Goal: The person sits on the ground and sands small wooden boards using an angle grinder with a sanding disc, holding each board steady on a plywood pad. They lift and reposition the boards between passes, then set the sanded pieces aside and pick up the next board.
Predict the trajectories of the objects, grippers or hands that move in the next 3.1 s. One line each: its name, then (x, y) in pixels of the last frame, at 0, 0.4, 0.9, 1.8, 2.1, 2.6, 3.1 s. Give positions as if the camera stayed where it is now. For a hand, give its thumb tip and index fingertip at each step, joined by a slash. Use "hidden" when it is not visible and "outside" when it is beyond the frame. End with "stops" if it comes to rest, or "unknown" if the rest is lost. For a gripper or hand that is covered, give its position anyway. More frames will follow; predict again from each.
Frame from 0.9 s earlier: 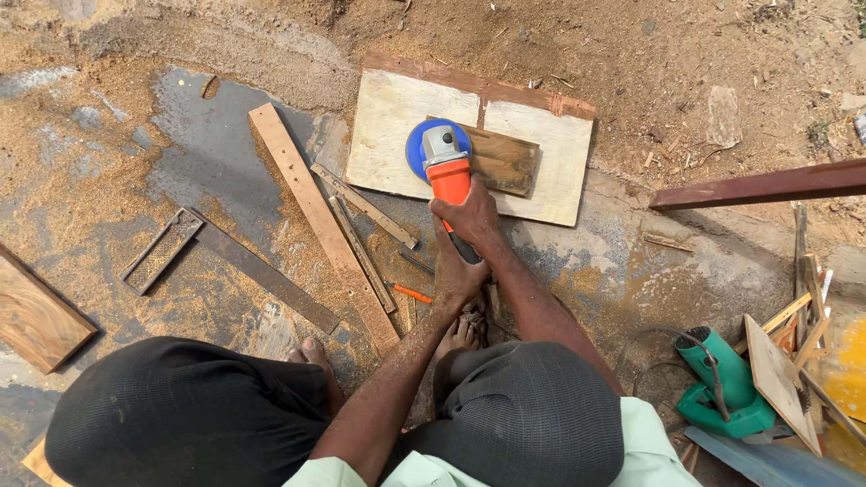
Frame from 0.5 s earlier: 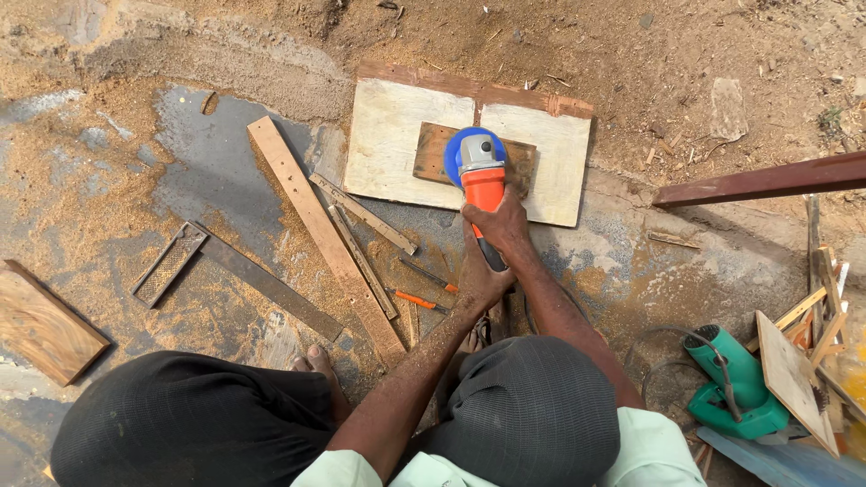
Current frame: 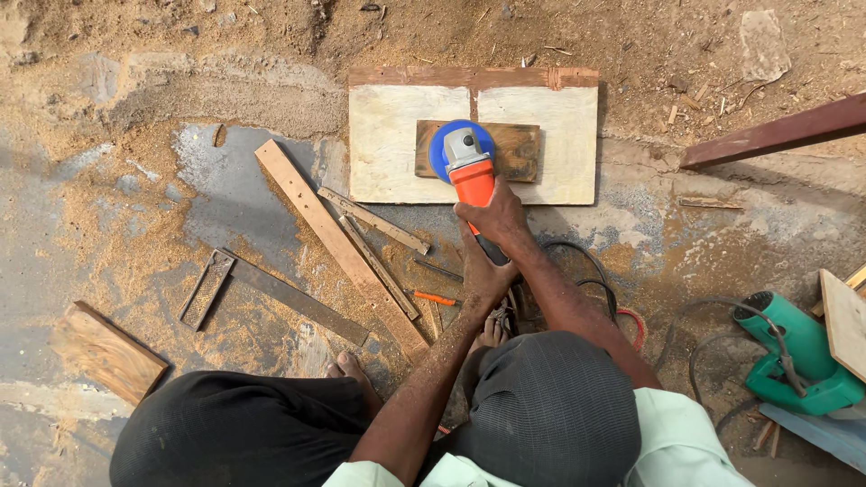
orange angle grinder with blue sanding disc: (471, 179) (548, 191) (440, 171) (453, 168) (487, 169) (537, 175) (484, 175)
left hand: (529, 252)/(457, 216) (580, 276)/(517, 222) (509, 243)/(434, 211) (525, 234)/(446, 207) (545, 235)/(469, 203) (576, 248)/(517, 205) (538, 242)/(466, 208)
right hand: (454, 208)/(484, 184) (523, 215)/(553, 202) (429, 202)/(458, 175) (445, 201)/(473, 173) (472, 199)/(488, 183) (514, 200)/(531, 184) (466, 204)/(485, 181)

